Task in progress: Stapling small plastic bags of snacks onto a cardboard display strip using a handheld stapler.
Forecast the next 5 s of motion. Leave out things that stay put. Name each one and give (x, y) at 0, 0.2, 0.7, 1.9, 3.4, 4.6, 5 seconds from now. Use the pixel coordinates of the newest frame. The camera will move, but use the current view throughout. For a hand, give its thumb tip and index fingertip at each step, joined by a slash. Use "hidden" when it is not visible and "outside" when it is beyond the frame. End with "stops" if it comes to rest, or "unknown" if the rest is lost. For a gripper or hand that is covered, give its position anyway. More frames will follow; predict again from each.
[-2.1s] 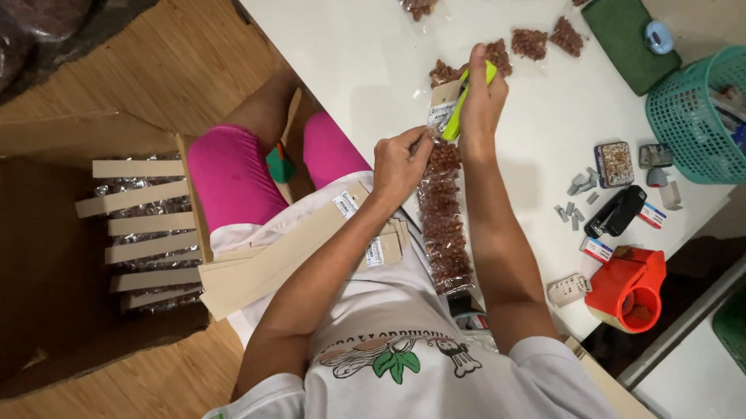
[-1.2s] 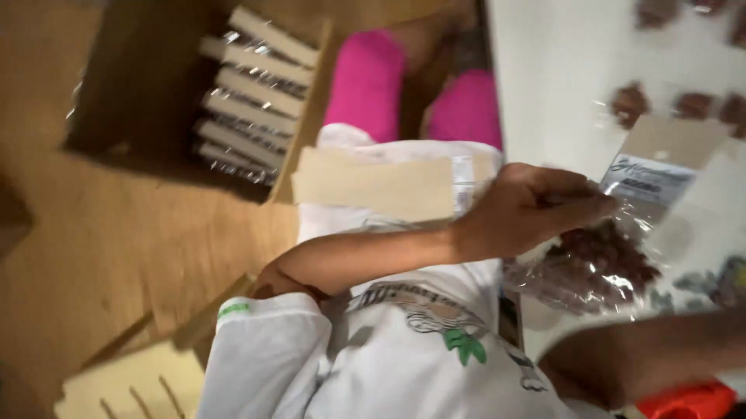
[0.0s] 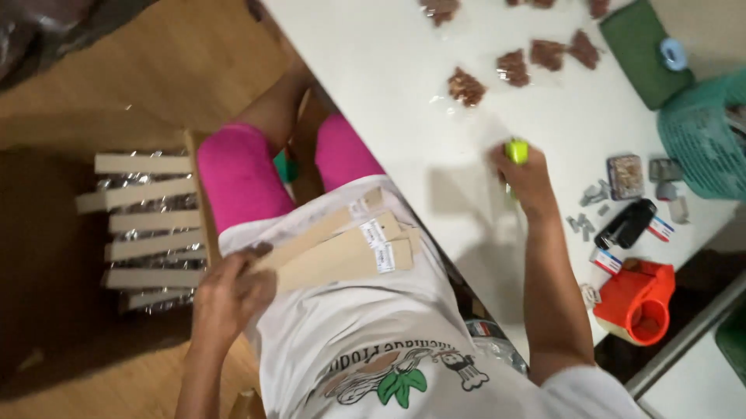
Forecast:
lime green stapler: (516, 157) (472, 132) (469, 144) (478, 97) (470, 115) (526, 68) (509, 116)
labeled cardboard display strip: (317, 233) (270, 170) (365, 79) (447, 70) (407, 56) (410, 76) (394, 59)
small clear snack bag: (466, 87) (466, 87) (412, 178) (437, 156) hidden hidden hidden
small clear snack bag: (513, 68) (513, 68) (513, 68) (513, 68) (423, 144) (438, 166) (419, 151)
small clear snack bag: (547, 54) (547, 54) (547, 54) (547, 54) (547, 54) (547, 54) (504, 93)
left hand: (272, 279)/(258, 258) (237, 247)/(231, 228) (354, 108)/(349, 88) (422, 140)/(422, 152) (403, 131)/(412, 117) (420, 138)/(408, 125) (396, 119)/(398, 112)
right hand: (492, 162)/(495, 152) (461, 135)/(472, 117) (438, 149)/(442, 145) (502, 40)/(466, 65) (440, 119)/(444, 103) (504, 74)/(516, 65) (505, 123)/(517, 107)

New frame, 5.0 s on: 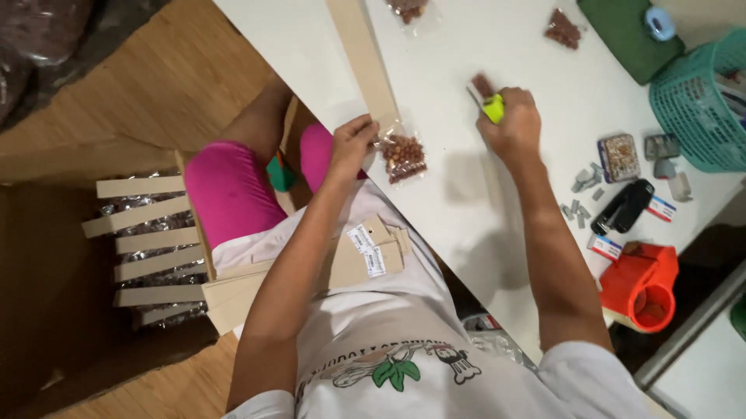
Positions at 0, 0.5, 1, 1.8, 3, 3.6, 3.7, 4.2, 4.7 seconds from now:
lime green stapler: (492, 108) (447, 101) (457, 84) (552, 25) (448, 76) (442, 45) (450, 12) outside outside
labeled cardboard display strip: (364, 64) (388, 65) (393, 69) (374, 70) (412, 63) (379, 65) (371, 64) (379, 69) (370, 75)
small clear snack bag: (483, 86) (407, 143) (414, 149) (407, 154) hidden hidden hidden hidden hidden
small clear snack bag: (563, 29) (563, 29) (563, 29) hidden (416, 139) (407, 143) (407, 141) (408, 139) (404, 147)
left hand: (376, 123)/(378, 115) (393, 119)/(401, 125) (394, 130)/(405, 134) (383, 131)/(384, 127) (402, 114)/(409, 112) (386, 113)/(390, 124) (383, 112)/(383, 129) (385, 108)/(388, 122) (382, 118)/(385, 121)
right hand: (489, 116)/(498, 99) (417, 111)/(423, 99) (470, 35)/(446, 68) (530, 21)/(545, 39) (461, 28)/(438, 57) (426, 38)/(424, 36) (440, 22)/outside outside (407, 9)/outside

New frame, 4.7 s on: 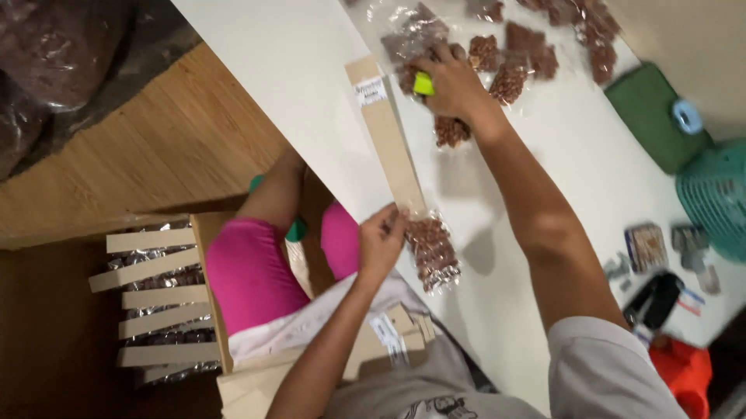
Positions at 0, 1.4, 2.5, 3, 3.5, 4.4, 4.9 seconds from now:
lime green stapler: (424, 84) (488, 223) (493, 211) (539, 216) (489, 212) (509, 206) (533, 166)
labeled cardboard display strip: (396, 166) (433, 201) (468, 214) (430, 200) (442, 213) (479, 216) (433, 210)
small clear snack bag: (442, 279) (441, 309) (454, 321) (449, 319) (455, 334) (460, 336) (459, 328)
small clear snack bag: hidden (440, 257) (462, 270) (441, 254) hidden hidden hidden
small clear snack bag: hidden (541, 227) (541, 227) (501, 209) (451, 265) (477, 276) (451, 254)
left hand: (407, 212)/(409, 210) (415, 238)/(420, 223) (448, 248)/(458, 243) (421, 227)/(424, 219) (423, 239)/(433, 230) (462, 242)/(464, 245) (427, 225)/(420, 210)
right hand: (435, 98)/(414, 67) (456, 237)/(463, 218) (509, 181)/(481, 170) (525, 225)/(536, 224) (462, 231)/(466, 213) (520, 177)/(488, 180) (519, 180)/(529, 178)

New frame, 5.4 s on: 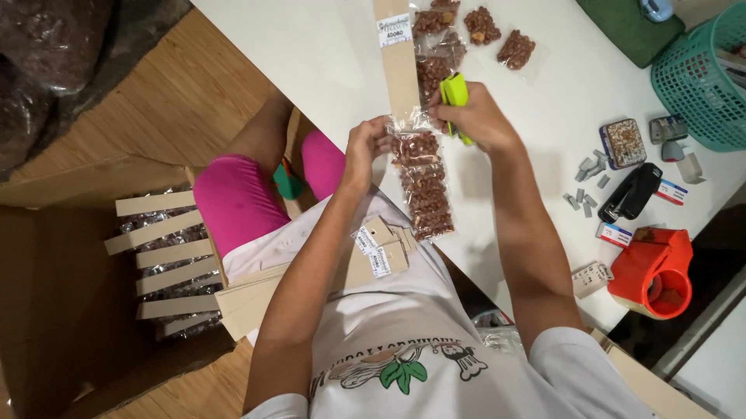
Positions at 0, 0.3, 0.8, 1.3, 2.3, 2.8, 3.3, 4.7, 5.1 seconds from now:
lime green stapler: (456, 100) (452, 96) (452, 82) (515, 52) (467, 95) (465, 83) (449, 69) (449, 94) (447, 70)
labeled cardboard display strip: (407, 112) (405, 112) (425, 109) (405, 120) (409, 122) (411, 119) (424, 117) (412, 139) (425, 140)
small clear snack bag: (434, 229) (433, 230) (432, 229) (436, 234) (437, 236) (437, 235) (437, 235) (444, 246) (443, 247)
small clear snack bag: (515, 49) (515, 49) (515, 49) (479, 81) (414, 137) (416, 135) (425, 137) hidden hidden
left hand: (382, 122)/(397, 120) (397, 116)/(403, 121) (415, 119)/(419, 126) (396, 119)/(401, 133) (385, 123)/(395, 114) (399, 110)/(404, 112) (410, 117)/(417, 111) (394, 107)/(401, 113) (409, 110)/(419, 117)
right hand: (434, 112)/(434, 108) (429, 109)/(429, 103) (462, 30)/(437, 50) (491, 49)/(504, 54) (439, 113)/(441, 83) (456, 72)/(442, 68) (448, 23)/(429, 51) (418, 104)/(424, 88) (456, 17)/(444, 29)

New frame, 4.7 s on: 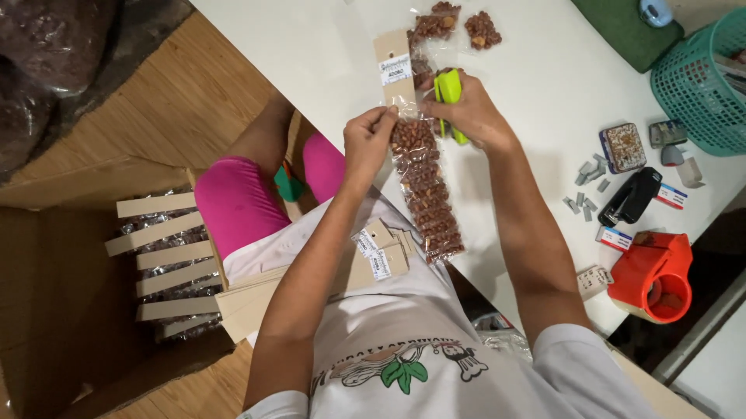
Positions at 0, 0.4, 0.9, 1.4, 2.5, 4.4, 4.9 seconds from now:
lime green stapler: (450, 98) (448, 74) (480, 61) (470, 81) (506, 132) (590, 164) (518, 170)
labeled cardboard display strip: (413, 142) (425, 143) (417, 164) (416, 169) (420, 170) (83, 277) (171, 288)
small clear snack bag: (444, 249) (444, 249) (456, 262) (458, 267) (460, 269) hidden hidden
small clear snack bag: hidden hidden (452, 86) (442, 86) (468, 142) (70, 299) hidden
left hand: (395, 111)/(402, 116) (410, 114)/(419, 120) (393, 123)/(401, 130) (390, 127)/(397, 129) (388, 126)/(387, 120) outside (292, 301)/(270, 276)
right hand: (419, 107)/(424, 92) (457, 22)/(445, 34) (453, 62)/(459, 68) (460, 94)/(468, 99) (477, 151)/(477, 139) (589, 136)/(581, 139) (508, 141)/(504, 149)

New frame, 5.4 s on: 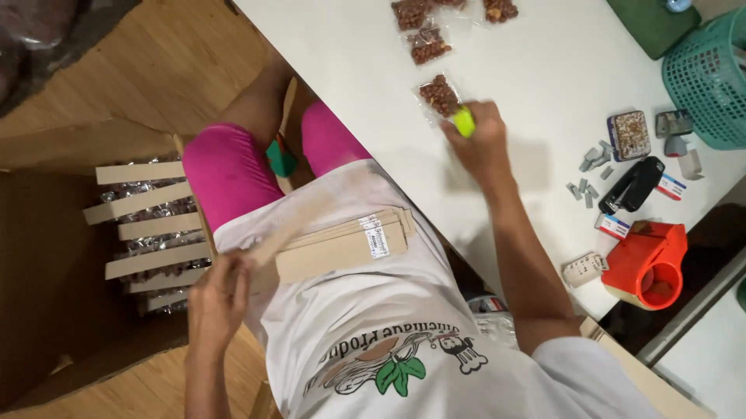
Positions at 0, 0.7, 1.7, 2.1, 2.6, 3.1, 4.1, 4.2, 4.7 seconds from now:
lime green stapler: (464, 121) (477, 113) (471, 106) (505, 83) (470, 80) (454, 62) (503, 62) (484, 64) (471, 56)
labeled cardboard display strip: (297, 225) (303, 62) (411, 43) (448, 49) (453, 47) (333, 29) (437, 33) (456, 36) (415, 40)
small clear snack bag: (439, 95) (435, 104) (428, 144) (439, 137) (438, 129) (370, 115) hidden hidden hidden
small clear snack bag: (428, 45) (428, 45) (428, 45) (428, 45) (428, 45) (419, 59) (425, 127) (434, 130) (426, 141)
left hand: (250, 270)/(249, 263) (329, 129)/(322, 110) (416, 115)/(413, 109) (431, 118)/(431, 117) (434, 118)/(437, 119) (350, 93)/(348, 85) (419, 102)/(420, 98) (427, 106)/(429, 98) (415, 115)/(414, 111)
right hand: (445, 125)/(461, 108) (458, 121)/(463, 93) (431, 108)/(445, 95) (532, 32)/(491, 63) (479, 25)/(454, 44) (444, 70)/(445, 33) (524, 11)/(490, 40) (498, 9)/(485, 47) (474, 8)/(461, 36)

